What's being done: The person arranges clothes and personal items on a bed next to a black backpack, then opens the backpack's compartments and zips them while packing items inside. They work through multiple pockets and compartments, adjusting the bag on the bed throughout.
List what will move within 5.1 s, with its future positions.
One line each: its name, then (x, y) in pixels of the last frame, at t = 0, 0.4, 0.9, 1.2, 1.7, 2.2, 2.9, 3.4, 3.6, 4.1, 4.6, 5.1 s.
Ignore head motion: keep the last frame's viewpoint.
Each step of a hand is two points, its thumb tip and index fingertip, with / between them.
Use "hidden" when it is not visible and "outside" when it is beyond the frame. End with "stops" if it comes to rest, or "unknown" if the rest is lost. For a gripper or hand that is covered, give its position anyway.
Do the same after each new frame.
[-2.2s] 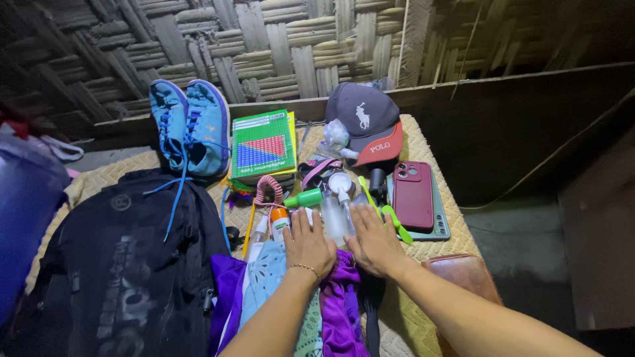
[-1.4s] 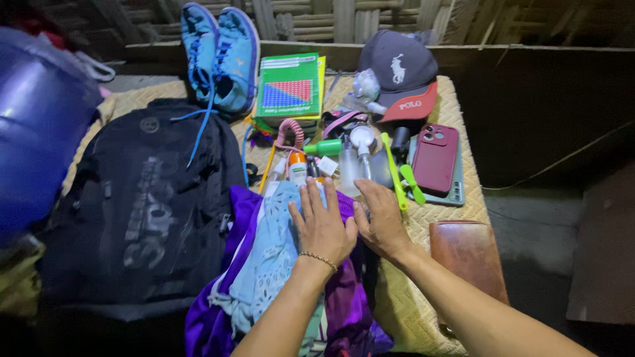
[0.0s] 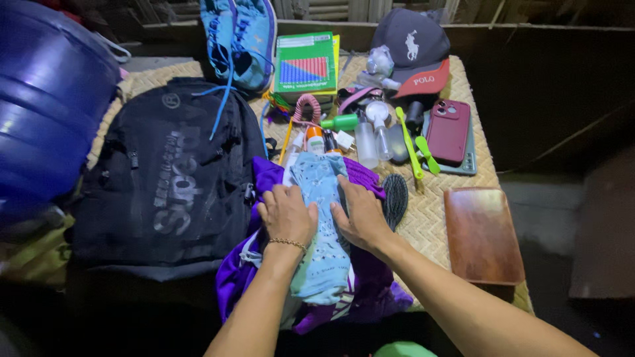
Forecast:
black Superdry backpack: (169, 178) (169, 178) (169, 178) (169, 178) (169, 178) (169, 178) (172, 171) (168, 154) (174, 154) (180, 163) stops
light blue eyelet garment: (319, 226) (328, 215) (309, 192) (278, 152) stops
purple satin garment: (313, 278) (320, 262) (292, 249) (256, 232) (265, 243) (267, 213) (248, 218) (236, 223) stops
left hand: (315, 206)/(297, 192) (316, 189)/(291, 177) (288, 161)/(272, 151) (264, 161)/(257, 159) (324, 199)/(328, 199) (283, 170)/(260, 143) (251, 151)/(247, 153) (228, 131)/(220, 141) (226, 130)/(216, 142) (245, 110)/(227, 113) (247, 124)/(234, 131) (262, 146)/(235, 124)
right hand: (334, 206)/(343, 176) (335, 180)/(345, 145) (333, 146)/(333, 139) (277, 158)/(275, 149) (294, 153)/(292, 161) (295, 188)/(307, 187) (297, 183)/(292, 176) (270, 154)/(289, 142) (261, 152)/(268, 166) (251, 143)/(270, 161) (273, 132)/(271, 138) (280, 134)/(277, 139)

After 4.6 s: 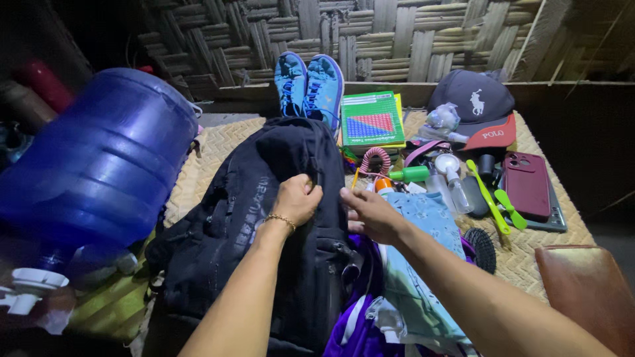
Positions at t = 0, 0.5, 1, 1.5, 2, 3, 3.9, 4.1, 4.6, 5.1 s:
black Superdry backpack: (260, 233) (259, 229) (261, 234) (268, 244) (288, 213) (290, 237) (304, 247) (301, 252) (312, 252) (308, 253)
left hand: (318, 187)/(304, 194) (334, 210)/(304, 186) (320, 203)/(297, 199) (342, 220)/(314, 219) (297, 173)/(268, 168) (320, 189)/(299, 166) (325, 196)/(324, 182) (326, 209)/(325, 193) (297, 187)/(292, 186) (284, 192)/(281, 191)
right hand: (345, 196)/(341, 202) (346, 196)/(341, 200) (344, 183)/(335, 195) (337, 184)/(341, 173) (361, 165)/(351, 164) (391, 223)/(367, 244) (378, 159)/(389, 157) (348, 186)/(348, 173) (365, 197)/(366, 200) (358, 193)/(367, 193)

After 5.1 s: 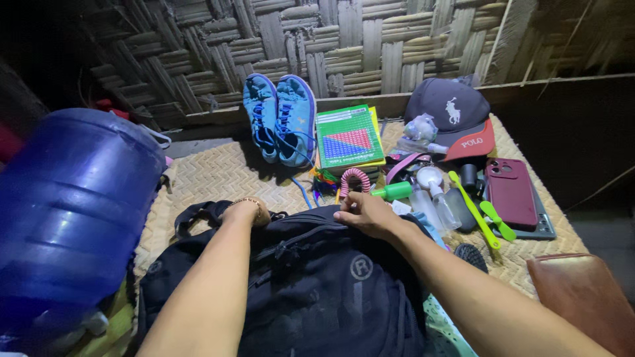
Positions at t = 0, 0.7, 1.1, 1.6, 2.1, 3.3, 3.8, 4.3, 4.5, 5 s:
left hand: (261, 221)/(258, 218) (260, 199)/(258, 197) (268, 190)/(268, 189) (282, 189)/(283, 190) (286, 200)/(282, 192) (305, 217)/(298, 209) (333, 204)/(327, 203) (376, 211)/(361, 208) (390, 223)/(378, 218) (380, 221)/(378, 214)
right hand: (337, 216)/(347, 215) (344, 209)/(350, 212) (301, 231)/(298, 207) (282, 223)/(282, 201) (281, 212)/(285, 206) (356, 206)/(356, 201) (364, 204)/(366, 201) (393, 223)/(393, 219) (396, 226)/(399, 226) (401, 238)/(405, 236)

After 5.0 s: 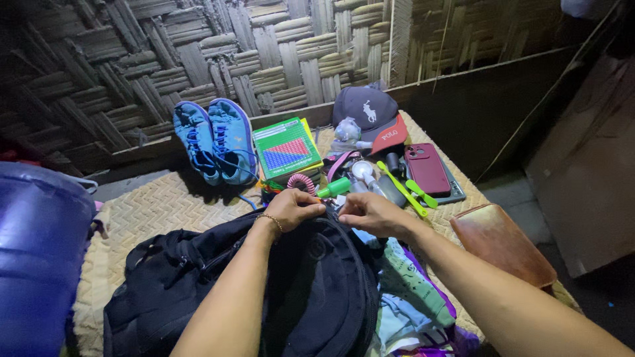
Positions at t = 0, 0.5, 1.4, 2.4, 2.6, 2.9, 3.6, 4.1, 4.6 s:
black Superdry backpack: (253, 293) (245, 286) (230, 287) (226, 282) (225, 283) (228, 273) (238, 275) (233, 266) (233, 273)
left hand: (322, 212)/(319, 207) (310, 201)/(305, 200) (337, 215)/(325, 212) (327, 189)/(319, 209) (318, 189)/(311, 202) (305, 182)/(299, 196) (323, 210)/(304, 224) (305, 194)/(301, 212) (324, 232)/(305, 227)
right hand: (341, 221)/(345, 220) (369, 283)/(370, 281) (344, 240)/(344, 242) (322, 200)/(324, 192) (328, 202)/(332, 197) (329, 212)/(332, 207) (332, 223)/(334, 221) (322, 208)/(324, 208) (332, 198)/(331, 199)

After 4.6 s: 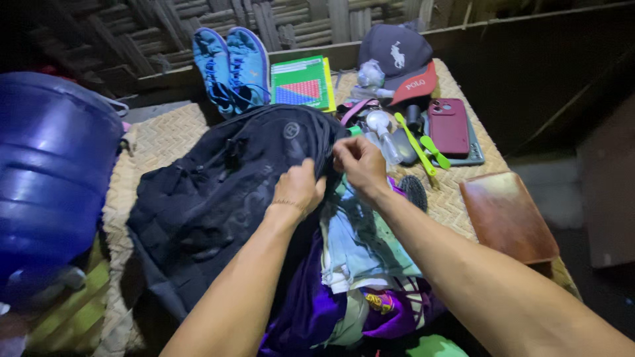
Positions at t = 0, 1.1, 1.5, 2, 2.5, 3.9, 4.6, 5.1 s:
black Superdry backpack: (233, 203) (243, 197) (241, 199) (239, 205) (238, 203) (234, 179) (239, 185) (235, 181)
left hand: (326, 178)/(309, 171) (333, 128)/(326, 138) (325, 123)/(317, 135) (344, 159)/(328, 165) (320, 143)/(309, 159) (314, 118)/(289, 122) (326, 134)/(314, 134) (308, 124)/(299, 134)
right hand: (338, 144)/(338, 146) (346, 154)/(350, 151) (338, 171)/(342, 169) (340, 177)/(345, 181) (324, 173)/(329, 174) (322, 140)/(327, 141) (332, 154)/(331, 153) (323, 163)/(322, 164)

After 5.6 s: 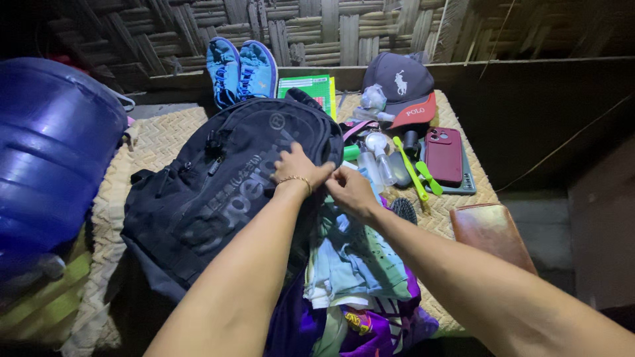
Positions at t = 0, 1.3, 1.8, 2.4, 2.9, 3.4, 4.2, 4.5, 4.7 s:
black Superdry backpack: (230, 193) (233, 194) (234, 188) (237, 185) (240, 185) (241, 197) (252, 199) stops
left hand: (327, 165)/(295, 147) (306, 142)/(292, 148) (302, 154)/(286, 154) (295, 127)/(286, 136) (296, 137)/(287, 145) (318, 177)/(322, 168) (308, 194)/(295, 171) (310, 198)/(298, 177) (303, 206)/(298, 189)
right hand: (327, 181)/(331, 186) (314, 200)/(318, 199) (313, 174)/(316, 172) (309, 169)/(314, 167) (310, 195)/(314, 194) (353, 144)/(351, 155) (342, 172)/(331, 145) (331, 161)/(325, 147) (297, 165)/(292, 165)

